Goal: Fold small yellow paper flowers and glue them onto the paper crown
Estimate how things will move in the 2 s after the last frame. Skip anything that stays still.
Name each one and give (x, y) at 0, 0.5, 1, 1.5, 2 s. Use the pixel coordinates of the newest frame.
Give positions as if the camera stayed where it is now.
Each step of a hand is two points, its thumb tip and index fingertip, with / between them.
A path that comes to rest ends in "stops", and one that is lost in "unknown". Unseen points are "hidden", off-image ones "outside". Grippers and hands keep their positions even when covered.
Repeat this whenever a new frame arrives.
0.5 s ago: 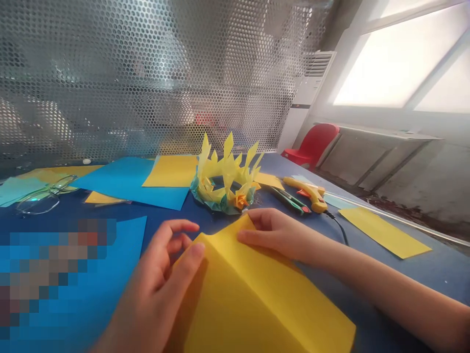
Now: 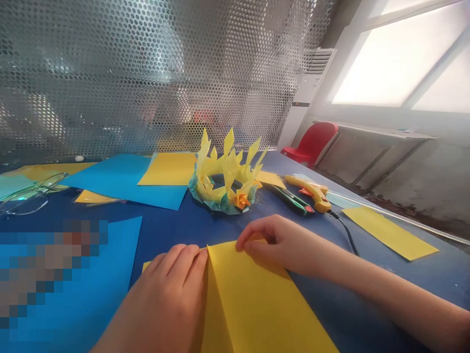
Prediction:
yellow paper sheet: (235, 299) (230, 297) (223, 297) (177, 287) (181, 288)
left hand: (190, 282)/(207, 256) (184, 277)/(210, 252) (193, 281)/(215, 258) (201, 292)/(214, 266) (217, 327)/(221, 272)
right hand: (249, 249)/(240, 255) (259, 263)/(249, 269) (258, 262)/(250, 271) (263, 263)/(254, 270) (254, 249)/(251, 254)

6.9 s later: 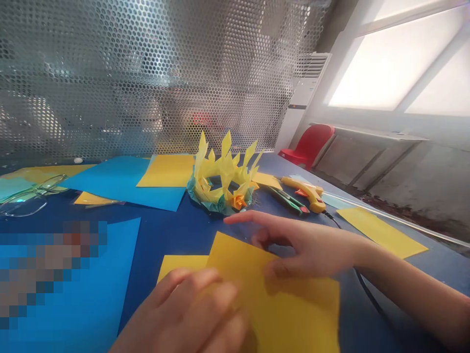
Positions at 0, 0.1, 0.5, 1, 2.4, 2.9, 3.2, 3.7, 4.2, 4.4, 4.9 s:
yellow paper square: (275, 294) (261, 293) (252, 288) (254, 293) (257, 307) (254, 312) (256, 315) stops
right hand: (261, 276)/(225, 224) (253, 263)/(223, 220) (250, 250)/(222, 231) (247, 254)/(244, 257) (251, 286)/(243, 305) (256, 302)/(250, 318) (259, 310)/(246, 321) (258, 309)/(251, 325) (257, 307)/(251, 326) (258, 302)/(252, 328) (264, 306)/(250, 322)

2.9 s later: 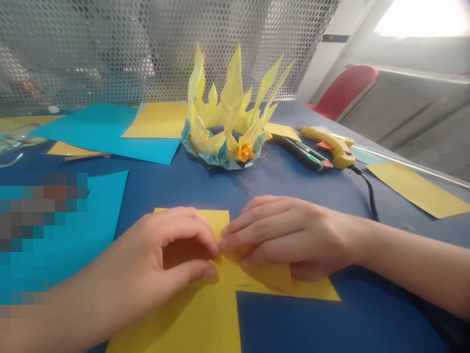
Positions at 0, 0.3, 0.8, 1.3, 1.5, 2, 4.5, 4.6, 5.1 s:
yellow paper square: (257, 270) (259, 273) (259, 275) (259, 275) (261, 275) (260, 273) (281, 275) (264, 268) (251, 269)
left hand: (216, 261)/(216, 269) (210, 264)/(218, 267) (205, 272)/(217, 270) (204, 269)/(221, 269) (201, 273)/(220, 277) (195, 276)/(233, 290) (214, 294)/(251, 258) (219, 284)/(246, 238) (191, 229)/(218, 212)
right hand: (262, 262)/(251, 274) (264, 270)/(246, 277) (263, 268)/(251, 281) (262, 266)/(252, 283) (263, 260)/(253, 285) (269, 263)/(251, 278) (268, 239)/(272, 223) (267, 236)/(274, 222) (283, 263)/(246, 208)

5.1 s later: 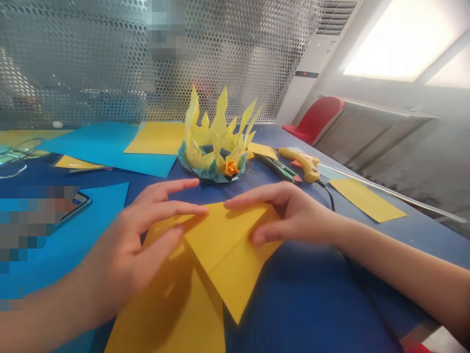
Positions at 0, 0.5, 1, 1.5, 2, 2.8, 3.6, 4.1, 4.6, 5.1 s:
yellow paper square: (229, 250) (215, 245) (208, 217) (210, 239) (202, 236) (197, 232) (200, 239) (205, 249) (215, 274) (219, 290)
left hand: (187, 225)/(207, 213) (179, 237)/(200, 201) (200, 227)/(214, 203) (181, 193)/(207, 209) (196, 212)/(200, 218) (187, 209)/(191, 222) (187, 217)/(196, 233) (197, 225)/(207, 242) (205, 243)/(209, 261) (212, 250)/(209, 279)
right hand: (252, 247)/(226, 208) (281, 252)/(237, 210) (236, 221)/(228, 216) (254, 221)/(217, 225) (260, 264)/(226, 241) (233, 230)/(212, 202) (229, 226)/(217, 233) (228, 234)/(215, 236) (219, 250)/(221, 262) (214, 255)/(221, 272)

